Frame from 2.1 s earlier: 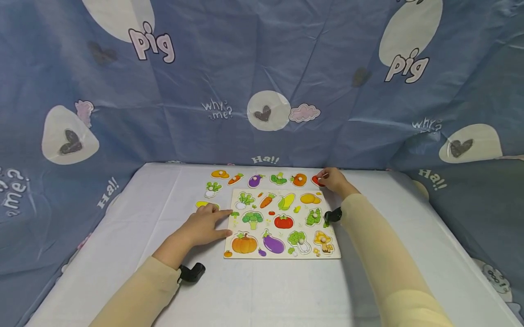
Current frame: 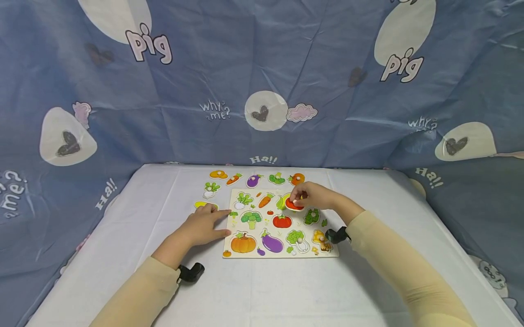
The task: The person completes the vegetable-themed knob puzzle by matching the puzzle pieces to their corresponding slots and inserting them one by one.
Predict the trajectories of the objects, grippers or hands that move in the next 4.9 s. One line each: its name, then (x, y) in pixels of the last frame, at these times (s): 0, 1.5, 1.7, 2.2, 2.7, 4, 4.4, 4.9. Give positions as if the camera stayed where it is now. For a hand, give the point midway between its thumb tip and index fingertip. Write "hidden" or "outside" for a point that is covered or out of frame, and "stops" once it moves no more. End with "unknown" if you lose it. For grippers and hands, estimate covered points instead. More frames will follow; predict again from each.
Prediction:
red tomato puzzle piece: (294, 204) (282, 221) stops
right hand: (288, 204) (275, 221) (274, 221) (274, 221) (274, 221) (291, 186) (294, 177) (294, 177)

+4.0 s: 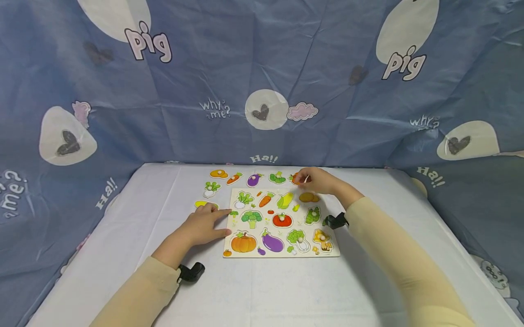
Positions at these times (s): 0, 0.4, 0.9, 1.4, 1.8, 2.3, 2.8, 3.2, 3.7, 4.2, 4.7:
orange pumpkin puzzle piece: (297, 179) (297, 179) (297, 179) (297, 179) (297, 180) (297, 181) (295, 185) (292, 193) (288, 203) (282, 212) (276, 220)
right hand: (291, 186) (294, 177) (294, 176) (292, 178) (291, 180) (293, 178) (289, 183) (286, 190) (282, 199) (276, 209) (270, 217)

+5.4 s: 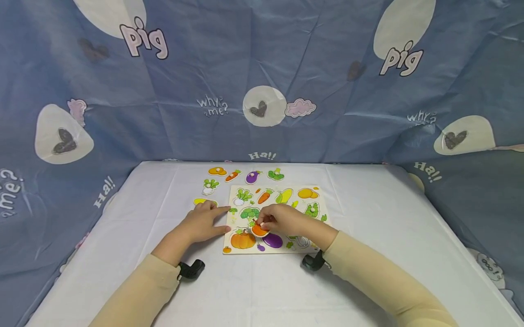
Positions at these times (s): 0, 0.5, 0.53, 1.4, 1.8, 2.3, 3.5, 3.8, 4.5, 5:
orange pumpkin puzzle piece: (260, 230) (252, 236) (251, 236) (247, 239) (243, 240) stops
right hand: (255, 226) (247, 234) (247, 234) (243, 239) (240, 240) stops

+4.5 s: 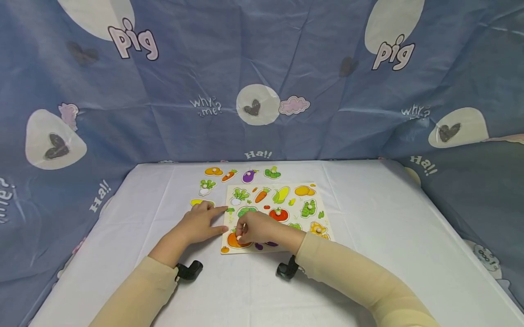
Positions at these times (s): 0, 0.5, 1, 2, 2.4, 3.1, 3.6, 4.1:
right hand: (233, 240) (234, 240) (237, 238) (271, 214) (289, 211) (313, 209) (317, 208) (317, 212)

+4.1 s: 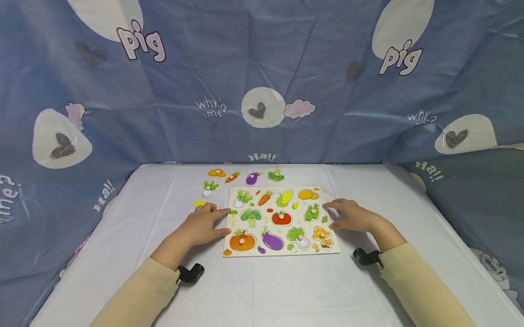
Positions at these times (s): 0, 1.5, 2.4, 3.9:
yellow corn puzzle piece: (201, 204) (201, 204) (209, 207) (233, 205)
left hand: (225, 221) (200, 205) (202, 205) (227, 203)

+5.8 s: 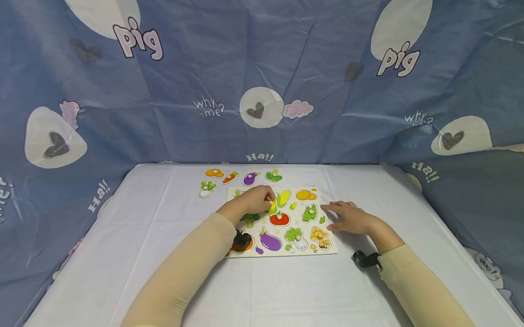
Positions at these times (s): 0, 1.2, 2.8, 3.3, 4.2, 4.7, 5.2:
yellow corn puzzle piece: (273, 206) (279, 201) (283, 197) stops
left hand: (266, 203) (274, 200) (277, 198) (278, 198) (260, 189) (232, 186) (209, 185)

